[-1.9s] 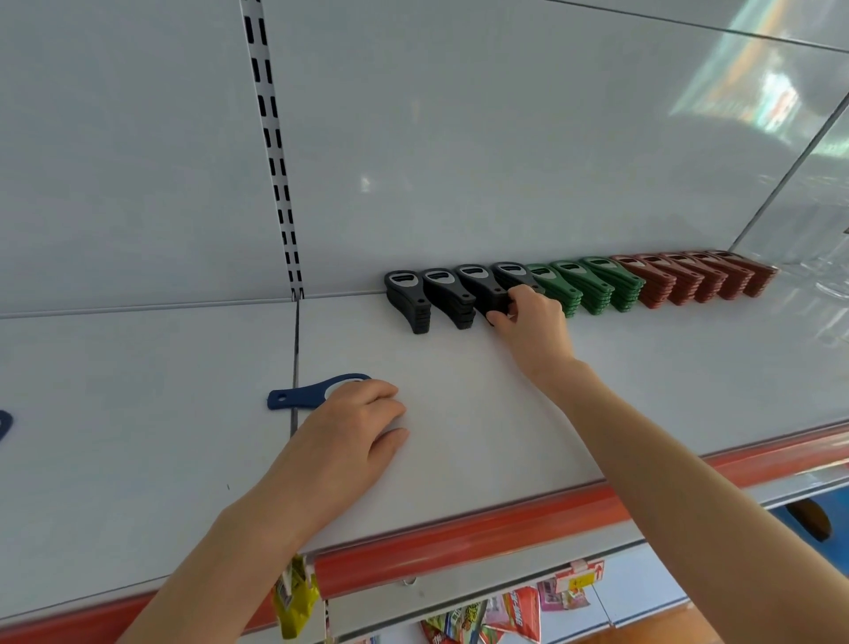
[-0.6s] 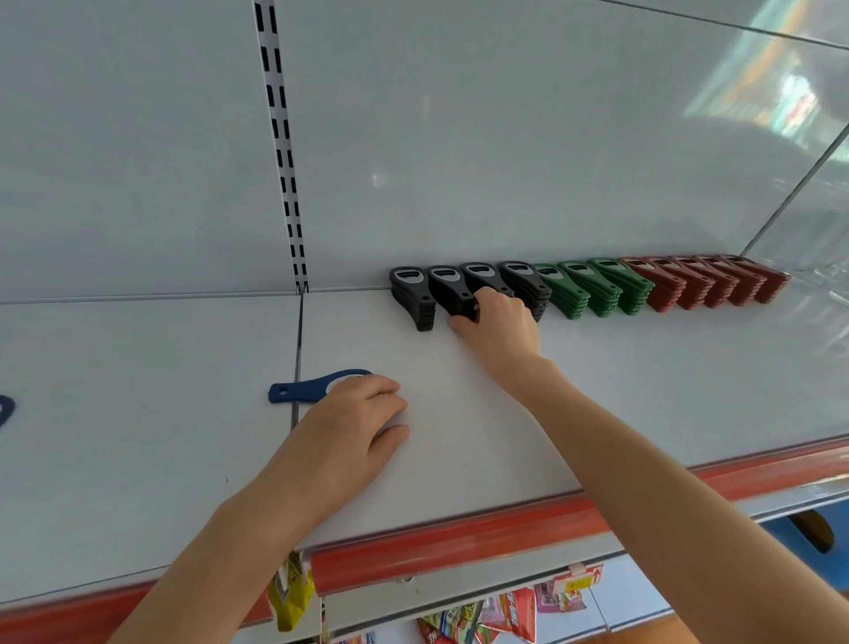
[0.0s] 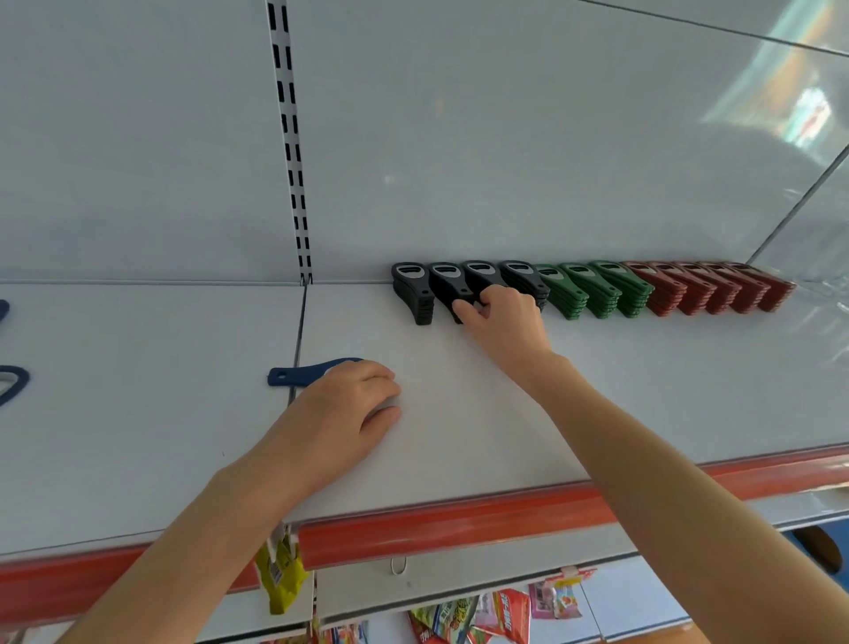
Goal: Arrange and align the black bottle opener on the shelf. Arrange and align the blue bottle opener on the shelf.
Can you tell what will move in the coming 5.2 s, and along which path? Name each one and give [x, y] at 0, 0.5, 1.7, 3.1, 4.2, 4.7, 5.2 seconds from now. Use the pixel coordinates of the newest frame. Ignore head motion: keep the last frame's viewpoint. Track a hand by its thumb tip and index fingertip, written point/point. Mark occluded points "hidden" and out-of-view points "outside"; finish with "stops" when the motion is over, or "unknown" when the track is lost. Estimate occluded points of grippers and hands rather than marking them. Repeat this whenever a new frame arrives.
blue bottle opener: [313, 373] [324, 379] outside outside [36, 389] [56, 377] [55, 383]
blue bottle opener: [9, 385] [9, 385] outside outside hidden hidden hidden
left hand: [399, 405]/[397, 395] [304, 412]/[302, 415] outside outside outside/[20, 352] outside outside/[5, 383]
right hand: [462, 300]/[490, 319] [339, 377]/[369, 364] outside outside [65, 399]/[52, 368] [103, 373]/[100, 348] [103, 377]/[106, 361]

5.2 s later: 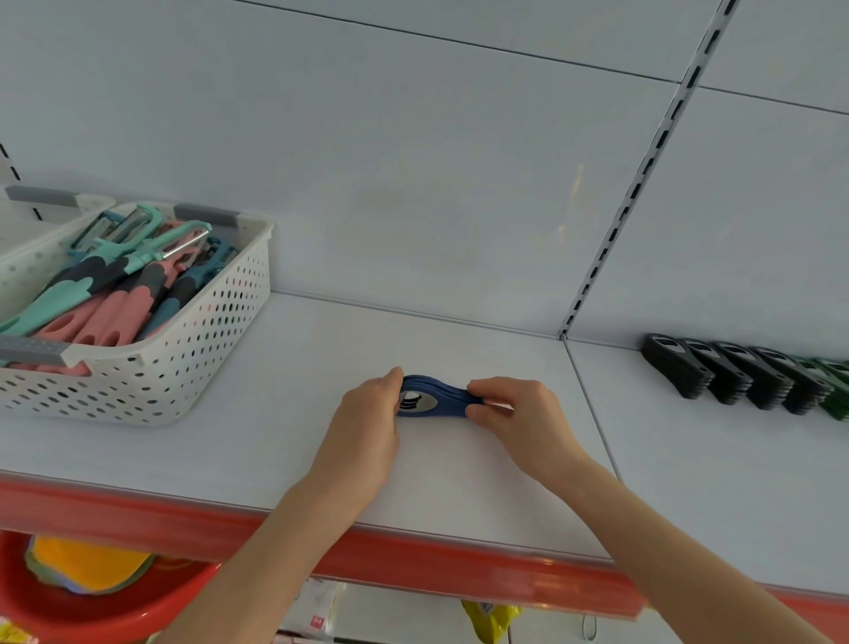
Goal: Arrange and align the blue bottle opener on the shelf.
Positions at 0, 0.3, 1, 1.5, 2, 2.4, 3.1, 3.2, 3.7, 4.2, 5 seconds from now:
blue bottle opener: [435, 398] [436, 396] [534, 385] [591, 408] [654, 424] [644, 395] [633, 356] stops
left hand: [381, 399]/[396, 391] [379, 390]/[396, 366] [490, 354]/[506, 360] [555, 375]/[557, 389] [579, 388]/[567, 399] [564, 399]/[547, 408] [569, 399]/[552, 397] [569, 398]/[551, 399] [568, 399]/[554, 395] stops
right hand: [473, 401]/[464, 387] [475, 402]/[465, 384] [558, 402]/[560, 398] [624, 437]/[619, 426] [686, 443]/[702, 458] [668, 424]/[673, 417] [662, 386]/[669, 394] [663, 383]/[674, 395] [663, 379]/[675, 398] [662, 380]/[656, 378] [660, 385]/[654, 372]

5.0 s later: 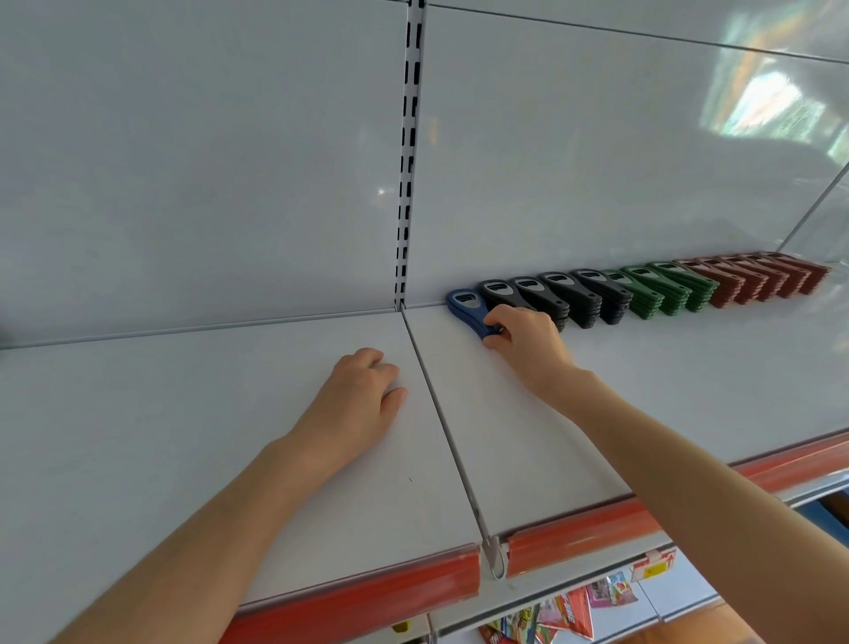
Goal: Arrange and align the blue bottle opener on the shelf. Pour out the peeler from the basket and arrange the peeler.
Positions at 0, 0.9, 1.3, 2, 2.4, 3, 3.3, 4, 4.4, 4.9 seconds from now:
pile of pink, mint and blue peelers: outside outside outside outside outside outside outside outside outside [147, 464]
left hand: [402, 376]/[394, 368] [102, 425]/[109, 418] outside outside outside outside outside outside outside [70, 470]/outside
right hand: [492, 334]/[487, 321] [257, 282]/[253, 283] outside outside outside outside outside outside/[43, 339] outside/[71, 347] [181, 383]/[242, 364]

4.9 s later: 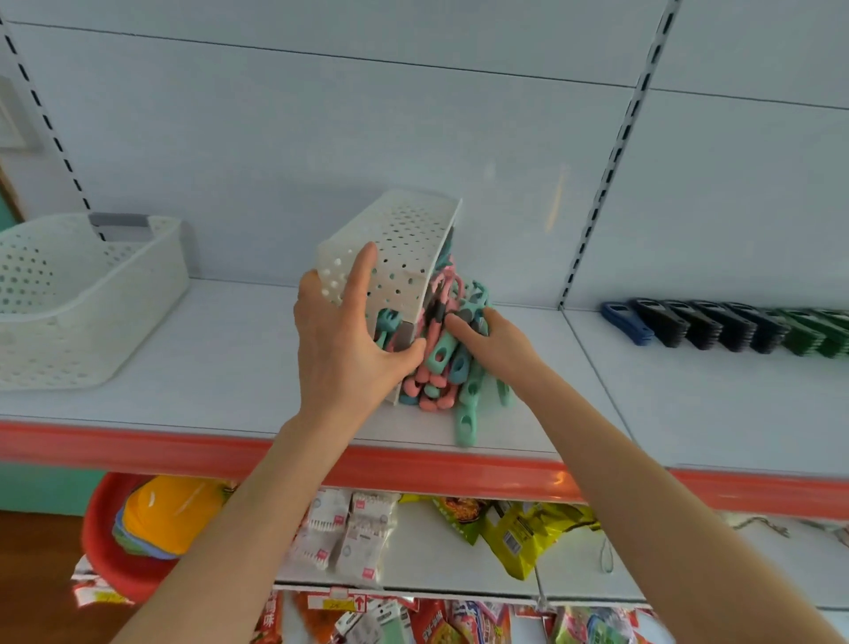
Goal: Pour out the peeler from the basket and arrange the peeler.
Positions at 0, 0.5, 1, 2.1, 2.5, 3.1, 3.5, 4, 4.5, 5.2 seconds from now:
white perforated plastic basket: [391, 279] [399, 277] [394, 262] [347, 210] [334, 201] [284, 235] [256, 233] [35, 152] [60, 226] [75, 255]
pile of pink, mint and blue peelers: [448, 348] [450, 346] [450, 341] [408, 341] [407, 343] [413, 334] stops
left hand: [425, 336]/[367, 245] [434, 349]/[384, 243] [417, 326]/[373, 221] [347, 293]/[303, 183] [332, 283]/[283, 170] [226, 246]/[139, 227] [174, 230]/[96, 216] outside outside outside
right hand: [444, 316]/[463, 318] [438, 319]/[464, 287] [450, 317]/[472, 288] [411, 313]/[451, 276] [410, 312]/[452, 275] [366, 256]/[405, 231] [318, 249]/[315, 212] [57, 138]/[48, 109] [29, 172]/[40, 182] [45, 200]/[62, 208]

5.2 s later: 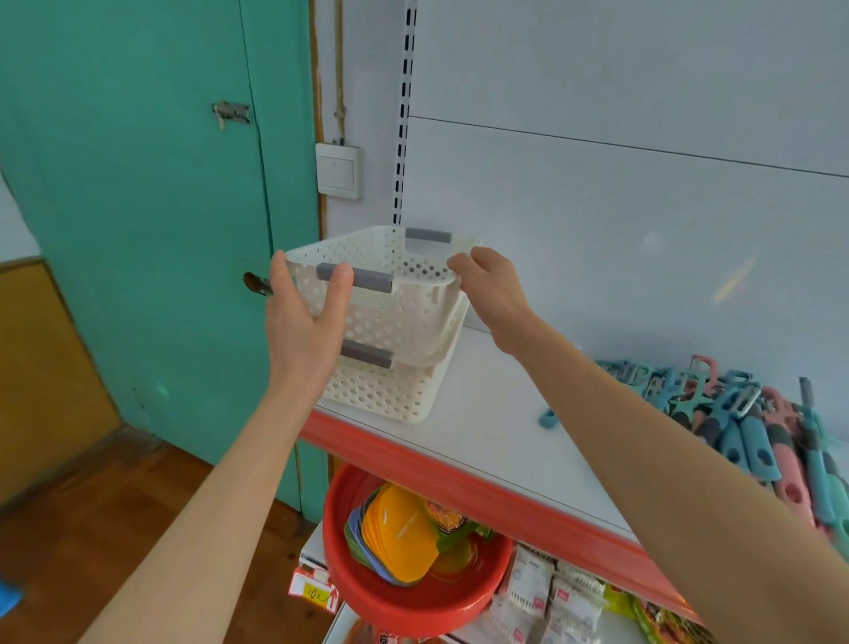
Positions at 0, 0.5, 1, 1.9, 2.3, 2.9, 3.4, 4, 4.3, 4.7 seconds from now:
white perforated plastic basket: [382, 289] [385, 299] [403, 305] stops
bunch of blue peelers: hidden hidden hidden [801, 418] [812, 417] [839, 418] [760, 377] [735, 413] [845, 420] outside
bunch of blue peelers: hidden hidden hidden [625, 400] [655, 401] [643, 404] [613, 367] [576, 390] [582, 389] [593, 395]
left hand: [346, 265]/[283, 242] [339, 304]/[301, 297] [526, 395]/[511, 378] [707, 462]/[674, 427] [682, 430]/[658, 413] [683, 426]/[663, 410] [616, 366]/[618, 367] [585, 409]/[569, 393] [592, 400]/[573, 397] [613, 419]/[591, 406]
right hand: [453, 263]/[477, 274] [444, 296]/[454, 309] [585, 370]/[575, 371] [821, 433]/[834, 425] [829, 446]/outside [827, 442]/[847, 472] [729, 416]/[765, 423] [730, 440]/[767, 443] [821, 446]/[834, 459] outside

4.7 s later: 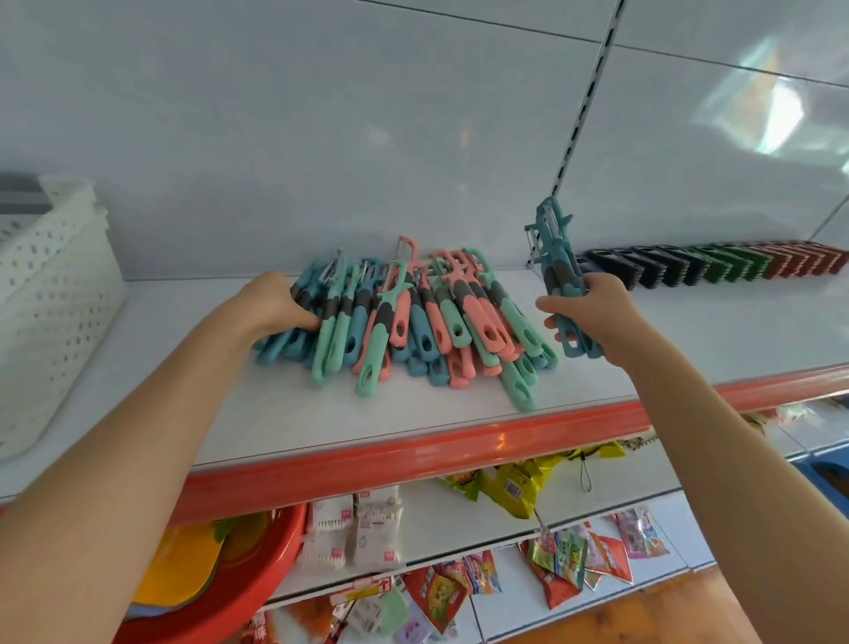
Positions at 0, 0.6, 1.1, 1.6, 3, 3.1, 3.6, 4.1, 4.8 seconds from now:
bunch of blue peelers: [562, 276] [538, 282] [538, 284] [736, 305] outside outside outside outside outside
bunch of blue peelers: [297, 312] [282, 322] [230, 284] [552, 296] outside outside outside outside outside
left hand: [328, 327]/[300, 323] [307, 336]/[284, 331] [262, 294]/[245, 286] [564, 309]/[560, 294] outside outside outside outside outside
right hand: [539, 304]/[551, 299] [518, 308]/[525, 298] [513, 308]/[523, 299] [709, 313]/[712, 314] outside outside outside outside outside

